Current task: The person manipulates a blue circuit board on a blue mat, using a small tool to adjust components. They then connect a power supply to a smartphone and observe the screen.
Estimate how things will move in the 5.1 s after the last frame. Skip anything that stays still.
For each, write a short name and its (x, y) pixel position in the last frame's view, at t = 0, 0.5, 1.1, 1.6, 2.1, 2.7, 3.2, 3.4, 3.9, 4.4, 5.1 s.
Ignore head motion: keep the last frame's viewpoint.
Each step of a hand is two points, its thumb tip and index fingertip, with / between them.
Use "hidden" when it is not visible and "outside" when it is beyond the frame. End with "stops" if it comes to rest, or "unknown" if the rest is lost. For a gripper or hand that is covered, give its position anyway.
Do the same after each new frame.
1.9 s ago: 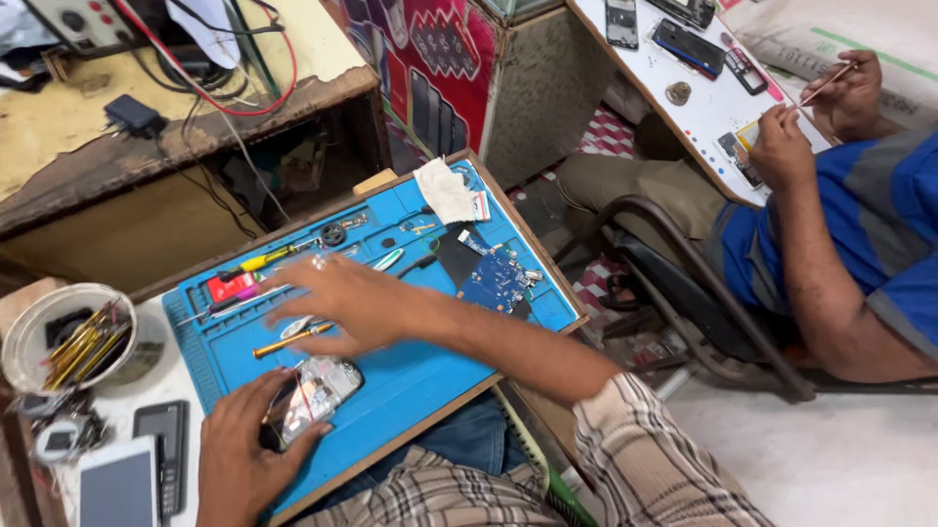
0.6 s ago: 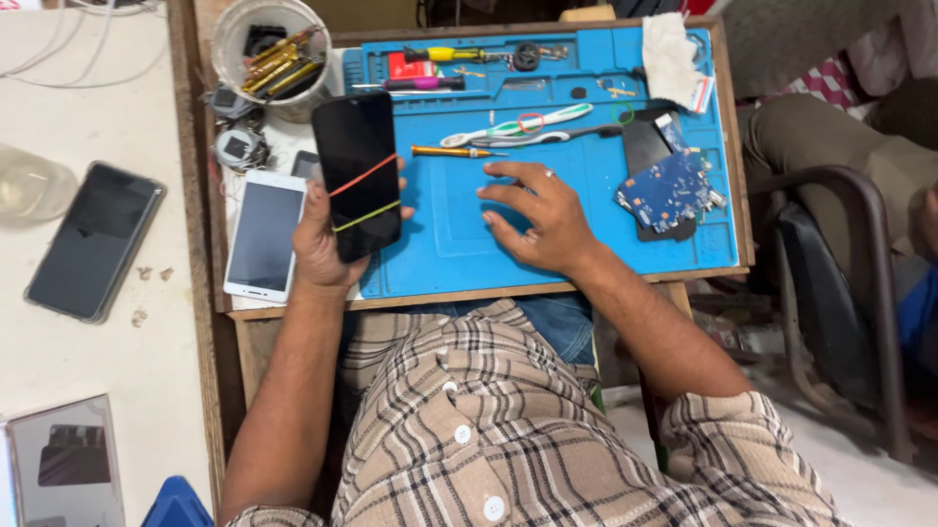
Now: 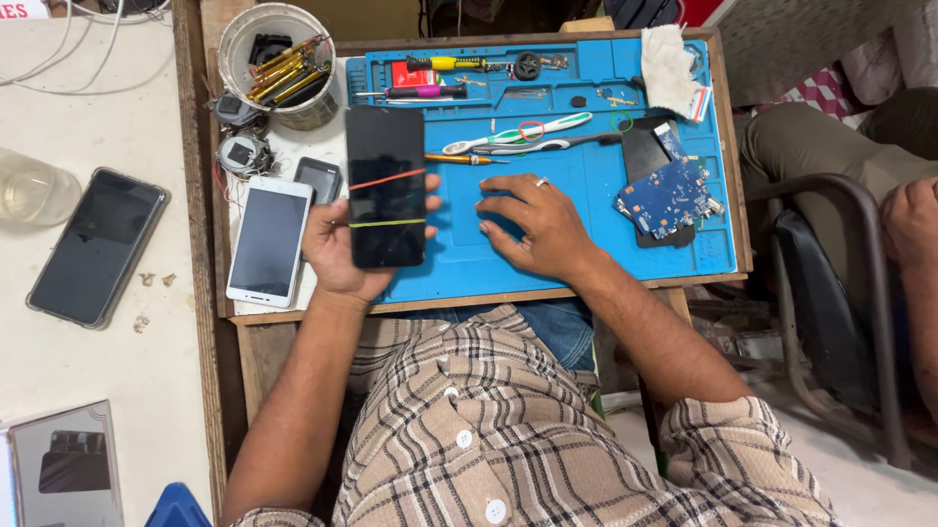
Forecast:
smartphone with rubber bands: (387, 187) (394, 193) (380, 193) (384, 203) (432, 201) (419, 184) (409, 192) (415, 198) (394, 212) stops
blue circuit board: (667, 199) (667, 199) (667, 199) (667, 199) (667, 199) (667, 199) (667, 199) (667, 199) (667, 199) (666, 208) (640, 205)
left hand: (339, 198)/(406, 162) (346, 202)/(419, 172) (355, 194)/(407, 166) (368, 202)/(409, 170) (458, 234)/(445, 190) (436, 222)/(424, 170) (435, 228)/(406, 169) (446, 230)/(415, 165) (499, 270)/(496, 232) (493, 261)/(489, 237) (516, 269)/(510, 222)
right hand: (485, 227)/(483, 212) (484, 223)/(482, 205) (534, 223)/(533, 202) (541, 226)/(534, 209) (540, 229)/(535, 202) (551, 218)/(541, 202) (554, 218)/(543, 203) (552, 218)/(548, 203) (630, 185)/(636, 175) (681, 207)/(735, 178) (696, 178)/(706, 184)

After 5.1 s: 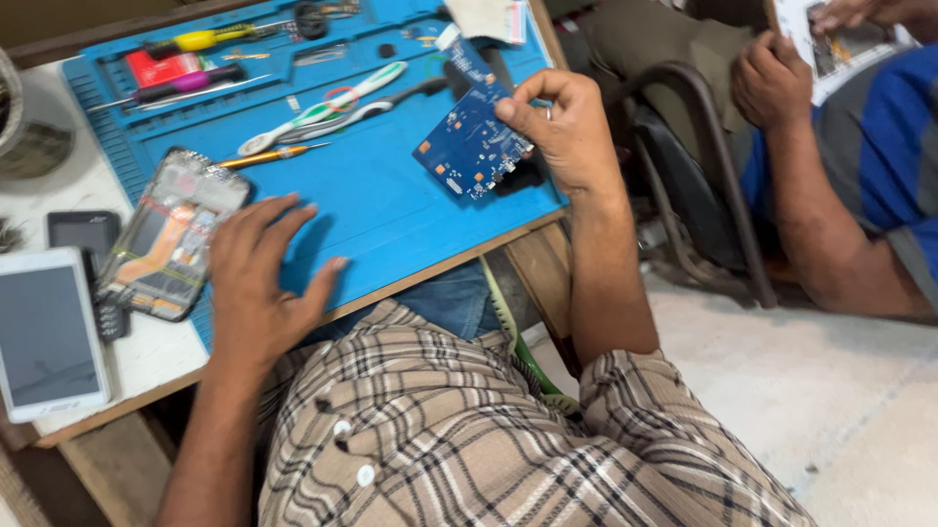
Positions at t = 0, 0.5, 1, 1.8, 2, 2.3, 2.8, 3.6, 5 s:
blue circuit board: (472, 143) (300, 212) (352, 245) (331, 221) stops
small thin metal blade tool: hidden hidden (351, 187) (369, 187) (371, 194) stops
left hand: (342, 262)/(310, 213) (306, 271)/(254, 158) (332, 243)/(355, 214) (302, 237)/(267, 178) (329, 254)/(261, 180) (343, 257)/(281, 185) stops
right hand: (503, 108)/(517, 111) (367, 197)/(371, 193) (361, 192)/(351, 183) (374, 189)/(367, 180) (379, 196)/(371, 184) (381, 196)/(376, 189) (382, 202)/(378, 200) (378, 202)/(377, 201) (374, 204)/(380, 201)

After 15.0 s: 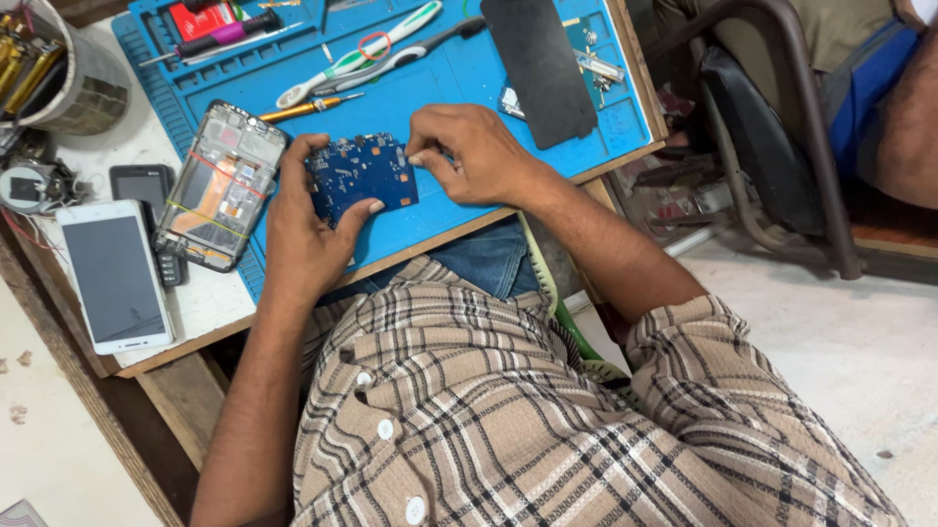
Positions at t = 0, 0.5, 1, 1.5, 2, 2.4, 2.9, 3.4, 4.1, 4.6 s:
blue circuit board: (362, 176) (360, 175) (358, 176) (331, 165) (326, 170) (329, 166) (328, 166) (329, 168) (333, 168) (349, 172)
small thin metal blade tool: (406, 155) (404, 163) (431, 77) (431, 76) (414, 90) (406, 107) (407, 119) (409, 124) (415, 106) (396, 134)
left hand: (383, 205)/(317, 136) (381, 206)/(316, 135) (379, 208)/(315, 136) (326, 183)/(280, 133) (334, 187)/(282, 132) (336, 182)/(284, 127) (337, 182)/(286, 128) (338, 183)/(288, 129) (341, 185)/(292, 127) (357, 190)/(314, 135)
right hand: (414, 156)/(419, 154) (413, 159)/(416, 157) (437, 86)/(443, 82) (440, 91)/(435, 63) (429, 106)/(408, 80) (419, 120)/(401, 95) (418, 121)/(410, 113) (425, 123)/(411, 116) (428, 108)/(423, 103) (412, 142)/(400, 131)

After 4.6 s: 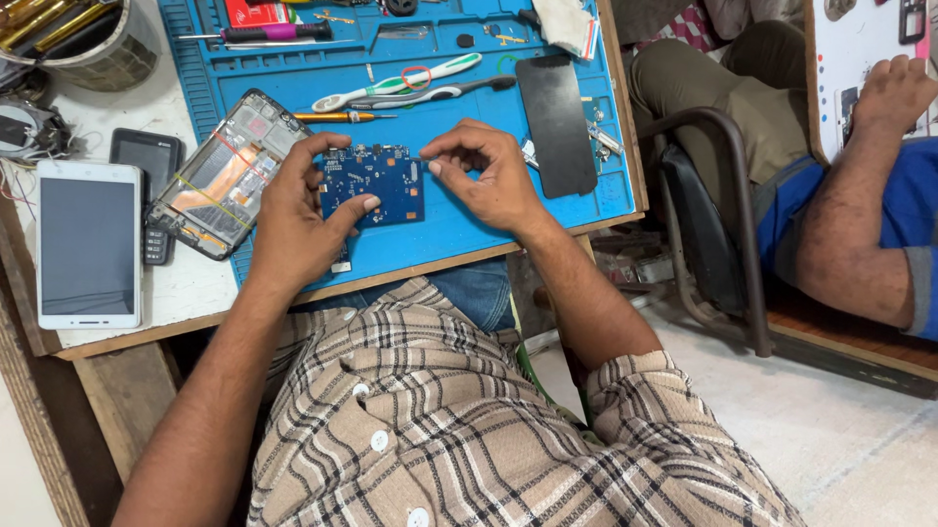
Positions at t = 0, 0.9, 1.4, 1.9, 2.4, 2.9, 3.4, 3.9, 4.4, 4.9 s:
right hand: (433, 169)/(425, 156) (438, 177)/(429, 173) stops

